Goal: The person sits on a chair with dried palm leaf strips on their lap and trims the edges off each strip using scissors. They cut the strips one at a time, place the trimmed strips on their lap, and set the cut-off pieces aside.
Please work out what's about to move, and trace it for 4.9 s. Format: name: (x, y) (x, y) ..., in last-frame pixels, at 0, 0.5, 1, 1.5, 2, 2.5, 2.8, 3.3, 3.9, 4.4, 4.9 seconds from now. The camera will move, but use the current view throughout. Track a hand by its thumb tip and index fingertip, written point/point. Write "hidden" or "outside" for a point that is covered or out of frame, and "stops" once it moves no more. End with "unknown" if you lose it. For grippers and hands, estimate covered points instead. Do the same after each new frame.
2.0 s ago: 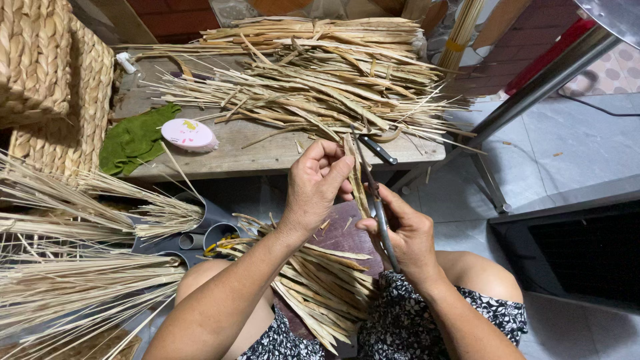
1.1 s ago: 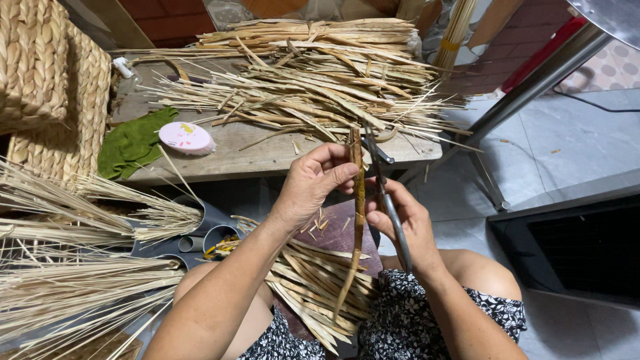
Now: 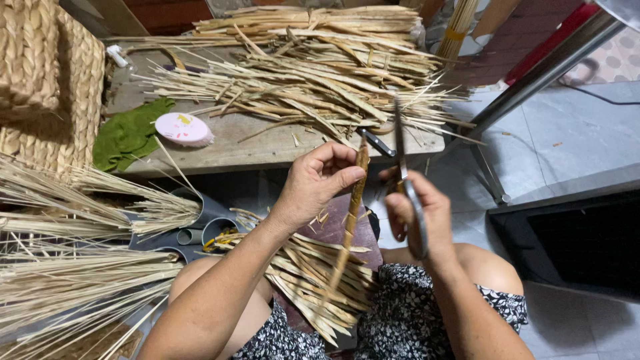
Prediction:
large metal scissors: (404, 178) (469, 152) (432, 156) (429, 162) (406, 173) (401, 172) (411, 175) (384, 191) (379, 193) (397, 180) (381, 193)
brown dried leaf strip: (349, 228) (346, 283) hidden hidden hidden hidden hidden hidden hidden hidden hidden
tan dried leaf strip: hidden hidden (299, 116) (298, 98) (340, 109) (319, 100) (339, 147) (367, 199) (371, 202) (373, 212) (354, 209)
left hand: (360, 172)/(360, 161) (368, 273)/(374, 261) (323, 125)/(330, 118) (323, 99)/(320, 89) (341, 113)/(340, 106) (320, 92)/(315, 87) (338, 125)/(335, 123) (361, 167)/(357, 163) (363, 170)/(356, 169) (363, 175)/(374, 162) (360, 170)/(360, 164)
right hand: (388, 196)/(385, 177) (456, 167)/(445, 155) (420, 167)/(413, 155) (417, 172)/(410, 158) (387, 193)/(393, 164) (383, 194)/(390, 165) (390, 190)/(397, 163) (360, 215)/(382, 172) (358, 217)/(376, 178) (376, 210)/(373, 177) (365, 220)/(369, 188)

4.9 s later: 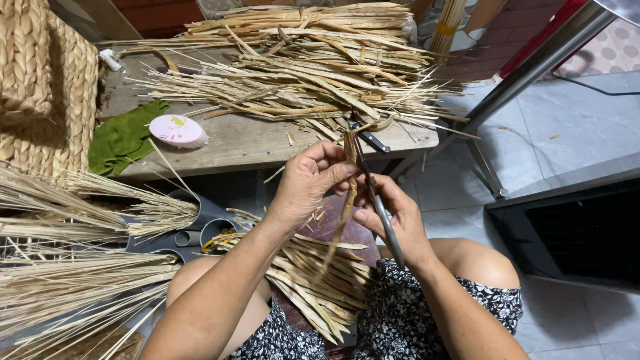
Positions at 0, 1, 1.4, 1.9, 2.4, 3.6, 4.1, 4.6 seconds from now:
large metal scissors: (372, 188) (423, 167) (443, 159) (427, 157) (465, 149) (377, 185) (376, 186) (384, 179)
tan dried leaf strip: (347, 205) (342, 205) (327, 293) stops
curved dried leaf strip with a thin tail: hidden (319, 153) (319, 153) (333, 139) (399, 190) (363, 198) (364, 203) (369, 225)
left hand: (350, 165)/(350, 159) (352, 193)/(347, 185) (351, 203)/(352, 194) (337, 145)/(332, 143) (387, 206)/(385, 205) (358, 167)/(356, 160) (360, 168)/(359, 164) (357, 174)/(369, 163)
right hand: (357, 215)/(361, 183) (406, 180)/(403, 168) (428, 172)/(421, 163) (411, 168)/(407, 160) (429, 164)/(446, 142) (359, 212)/(370, 175) (360, 211)/(368, 180) (366, 208)/(366, 192)

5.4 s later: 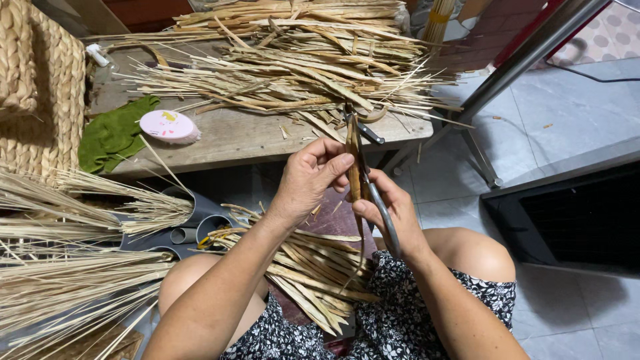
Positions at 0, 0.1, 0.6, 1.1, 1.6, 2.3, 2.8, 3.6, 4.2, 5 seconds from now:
large metal scissors: (366, 178) (367, 178) (370, 181) (434, 156) (468, 158) (478, 129) (469, 131) (460, 136) (435, 121) (424, 159)
curved dried leaf strip with a thin tail: (356, 200) (357, 200) (363, 206) (336, 167) hidden hidden hidden hidden (315, 219) (315, 219)
left hand: (348, 157)/(348, 158) (348, 160)/(348, 160) (351, 162)/(350, 162) (339, 172)/(335, 165) (337, 238)/(346, 227) (309, 173)/(309, 172) (307, 156)/(303, 152) (285, 158)/(282, 150) (281, 168)/(278, 162) (279, 179)/(283, 185)
right hand: (353, 204)/(354, 178) (354, 203)/(354, 179) (356, 202)/(354, 188) (426, 169)/(414, 159) (470, 160)/(451, 154) (488, 135)/(466, 141) (481, 133)/(460, 141) (474, 142)/(450, 150) (446, 126)/(426, 134) (422, 158)/(408, 158)

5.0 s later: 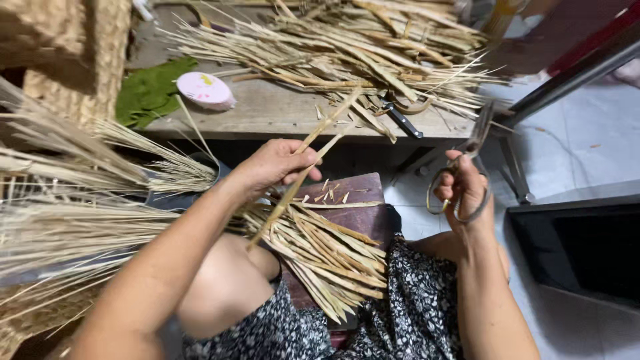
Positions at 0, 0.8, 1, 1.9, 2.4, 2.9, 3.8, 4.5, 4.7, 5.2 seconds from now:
large metal scissors: (468, 160) (435, 198) (392, 188) (519, 26) outside outside (402, 203) (393, 214) (394, 213) (411, 206)
long pale dried leaf strip: (322, 128) (306, 138) (333, 127) outside outside outside hidden hidden hidden hidden
yellowish dried leaf strip: (292, 190) (282, 159) (312, 158) (303, 103) (327, 121) (336, 128) (372, 221) (371, 236) (372, 241) (377, 236)
left hand: (313, 158)/(315, 166) (304, 147)/(303, 146) (335, 146)/(332, 146) (302, 120)/(317, 115) (322, 135)/(336, 132) (329, 137)/(345, 136) (380, 192)/(382, 186) (375, 191)/(376, 189) (378, 191)/(378, 194) (384, 193)/(385, 192)
right hand: (466, 159)/(450, 156) (404, 211)/(413, 183) (371, 214)/(376, 189) (510, 55)/(530, 22) outside outside (381, 227)/(396, 196) (371, 239)/(392, 198) (373, 242)/(392, 201) (384, 230)/(391, 203)

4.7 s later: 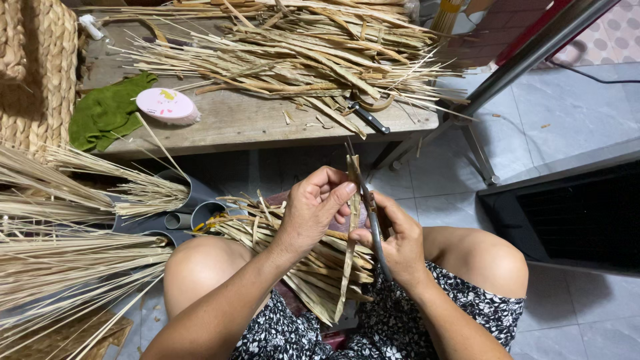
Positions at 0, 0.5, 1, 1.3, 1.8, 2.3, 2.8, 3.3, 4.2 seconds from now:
large metal scissors: (369, 206) (384, 197) (387, 198) (372, 213) (374, 210) (467, 174) (479, 183) (477, 180) (482, 181)
curved dried leaf strip with a thin tail: (315, 209) (315, 209) (315, 209) (315, 209) (315, 209) (315, 209) (326, 205) (336, 243) hidden
yellowish dried leaf strip: (351, 235) (355, 230) (366, 243) (367, 233) (368, 232) (300, 156) (279, 207) (306, 225) hidden
left hand: (351, 186)/(351, 189) (356, 187)/(358, 186) (355, 186)/(359, 183) (357, 189)/(353, 185) (359, 193)/(355, 190) (300, 148)/(298, 146) (331, 198)/(333, 194) (356, 258)/(355, 234) (296, 318)/(343, 262)
right hand: (352, 236)/(365, 195) (361, 223)/(365, 196) (376, 218)/(369, 196) (358, 234)/(361, 204) (357, 232)/(359, 210) (469, 184)/(444, 176) (486, 184)/(461, 177) (481, 184)/(456, 177) (487, 189)/(461, 180)

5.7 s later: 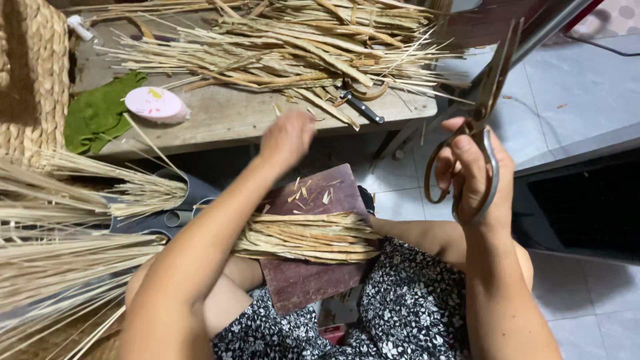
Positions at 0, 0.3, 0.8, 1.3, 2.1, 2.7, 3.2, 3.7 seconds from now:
large metal scissors: (477, 125) (455, 129) (444, 137) (389, 171) (378, 174) (386, 168) stops
greenish-tan dried leaf strip: hidden (291, 80) (298, 40) (347, 181) (371, 192) (372, 220) (376, 209) (351, 211)
left hand: (313, 126)/(313, 120) (314, 82)/(313, 73) (307, 34)/(314, 33) (336, 131)/(336, 130) (362, 157)/(364, 155) (353, 156)/(365, 149) (351, 155)/(360, 151) (350, 149)/(354, 147)
right hand: (459, 138)/(449, 128) (438, 139)/(430, 132) (427, 150)/(421, 140) (366, 197)/(384, 151) (356, 200)/(376, 158) (367, 197)/(367, 165) (369, 199)/(367, 157) (370, 191)/(369, 165)

